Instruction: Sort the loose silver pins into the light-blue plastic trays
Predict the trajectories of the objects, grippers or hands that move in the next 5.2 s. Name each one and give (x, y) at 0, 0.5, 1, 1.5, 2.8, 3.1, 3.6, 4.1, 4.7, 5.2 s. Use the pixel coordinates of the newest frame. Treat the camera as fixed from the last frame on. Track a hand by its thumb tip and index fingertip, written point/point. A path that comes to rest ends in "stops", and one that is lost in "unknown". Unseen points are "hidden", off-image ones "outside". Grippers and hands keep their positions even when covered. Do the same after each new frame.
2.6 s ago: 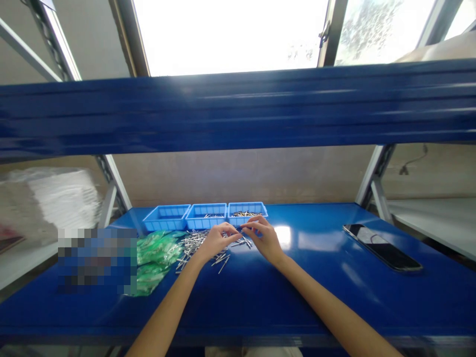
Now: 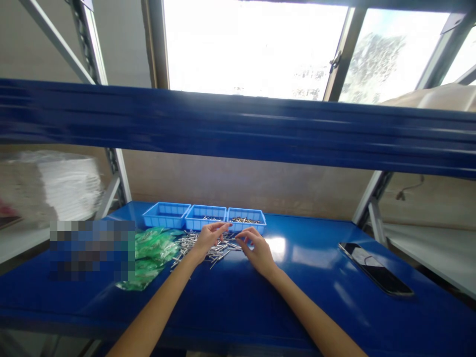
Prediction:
silver pin: hidden hidden hidden hidden (241, 245) (240, 246) (238, 238) (237, 238) (236, 244) (234, 232)
left hand: (230, 225)/(232, 226) (236, 235)/(237, 235) (235, 231)/(235, 234) (237, 236)/(237, 238) (215, 217)/(209, 204) (217, 219)/(215, 209) (236, 242)/(238, 237) (235, 238)/(235, 239) (235, 245)/(234, 246) (231, 228)/(229, 229)
right hand: (238, 240)/(236, 240) (245, 233)/(242, 231) (243, 234)/(241, 234) (245, 233)/(243, 232) (242, 248)/(244, 238) (245, 247)/(244, 247) (242, 241)/(240, 241) (241, 241)/(240, 239) (239, 239)/(238, 240) (242, 246)/(242, 246)

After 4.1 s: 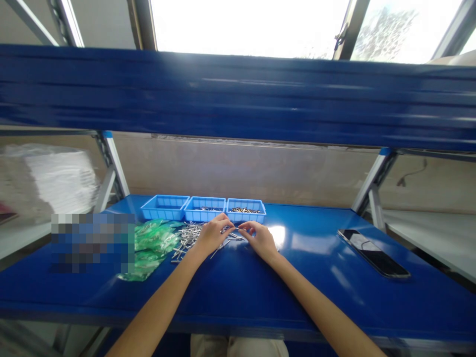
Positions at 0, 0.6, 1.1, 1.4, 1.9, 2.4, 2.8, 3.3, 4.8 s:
silver pin: (237, 228) (235, 233) (233, 222) (217, 211) (208, 206) hidden hidden hidden hidden
silver pin: hidden hidden (277, 277) (277, 277) (277, 277) (277, 277) (277, 277) (277, 277) (248, 246)
left hand: (235, 228)/(234, 229) (235, 235)/(234, 236) (230, 218)/(228, 220) (216, 206)/(214, 207) (204, 200)/(204, 199) (204, 199)/(206, 198) (199, 203)/(204, 204) (202, 204)/(207, 206) (234, 220)/(235, 225)
right hand: (241, 230)/(240, 228) (239, 229)/(238, 230) (242, 236)/(242, 235) (248, 235)/(255, 241) (251, 255)/(266, 258) (253, 256)/(262, 257) (268, 267)/(264, 257) (273, 272)/(262, 257) (253, 252)/(248, 246)

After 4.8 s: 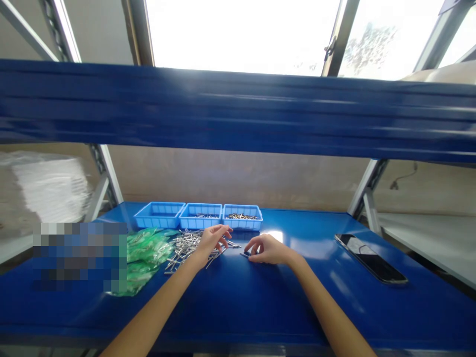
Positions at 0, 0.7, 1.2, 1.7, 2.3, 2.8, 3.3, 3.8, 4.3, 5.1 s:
silver pin: (245, 255) (239, 237) (237, 239) (238, 238) (195, 214) hidden hidden hidden hidden hidden
left hand: (231, 227)/(232, 232) (238, 240)/(238, 239) (237, 233)/(235, 235) (240, 241)/(238, 241) (195, 210)/(195, 208) (204, 216)/(203, 211) (220, 226)/(220, 227) (234, 244)/(232, 244) (233, 238)/(232, 240) (234, 238)/(232, 239)
right hand: (251, 260)/(245, 253) (245, 236)/(240, 234) (239, 241)/(239, 243) (241, 236)/(241, 236) (243, 247)/(240, 248) (241, 250)/(238, 245) (240, 249)/(238, 249) (239, 240)/(238, 241) stops

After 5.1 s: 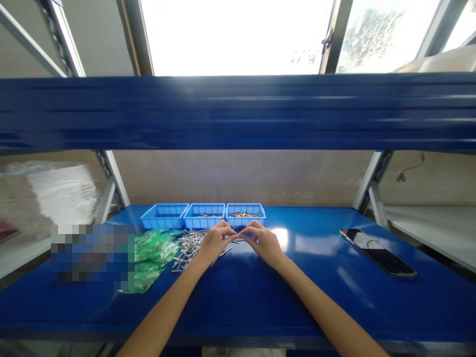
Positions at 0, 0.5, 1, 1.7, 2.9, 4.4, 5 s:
left hand: (238, 236)/(236, 237) (238, 230)/(236, 231) (240, 236)/(238, 236) (218, 220)/(217, 210) (240, 242)/(242, 239) (241, 234)/(243, 233) (243, 228)/(241, 228)
right hand: (241, 236)/(241, 237) (243, 233)/(243, 234) (245, 230)/(244, 230) (258, 231)/(257, 229) (248, 240)/(248, 240) (249, 232)/(248, 232) (246, 234)/(248, 234)

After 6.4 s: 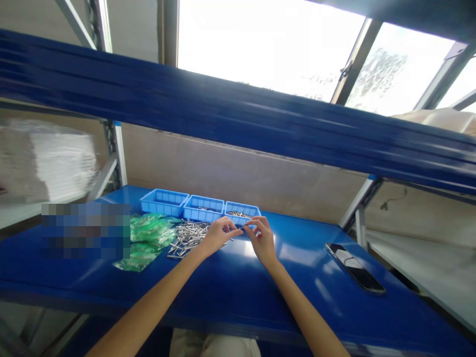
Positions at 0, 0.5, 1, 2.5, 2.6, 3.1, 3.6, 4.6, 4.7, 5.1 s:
silver pin: (242, 229) (221, 203) (207, 196) hidden hidden hidden hidden hidden hidden hidden
left hand: (242, 231)/(236, 233) (222, 201)/(220, 207) (209, 196)/(206, 202) (217, 282)/(212, 253) (216, 286)/(211, 254) (214, 287)/(211, 259) (210, 273)/(209, 245) (204, 277)/(210, 254) (201, 275)/(206, 247) (192, 275)/(199, 246)
right hand: (245, 227)/(244, 227) (242, 232)/(240, 230) (237, 241)/(233, 239) (228, 270)/(236, 246) (227, 271)/(237, 245) (236, 272)/(246, 244) (269, 256)/(277, 239) (276, 269)/(276, 247) (276, 270)/(274, 249) (267, 264)/(269, 243)

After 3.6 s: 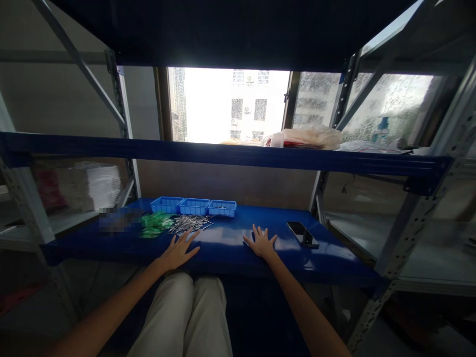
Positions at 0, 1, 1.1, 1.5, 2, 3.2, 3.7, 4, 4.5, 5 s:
silver pin: hidden hidden hidden hidden hidden (213, 230) (216, 215) (217, 211) (216, 209) (219, 214)
left hand: (199, 247)/(200, 231) (195, 249)/(200, 236) (192, 248)/(196, 231) (187, 249)/(192, 231) (180, 245)/(178, 227) unknown
right hand: (244, 235)/(254, 225) (248, 243)/(252, 230) (248, 244)/(250, 231) (242, 240)/(248, 228) (257, 253)/(247, 234) (215, 229)/(216, 231) (213, 218)/(216, 222) (215, 212)/(218, 215) stops

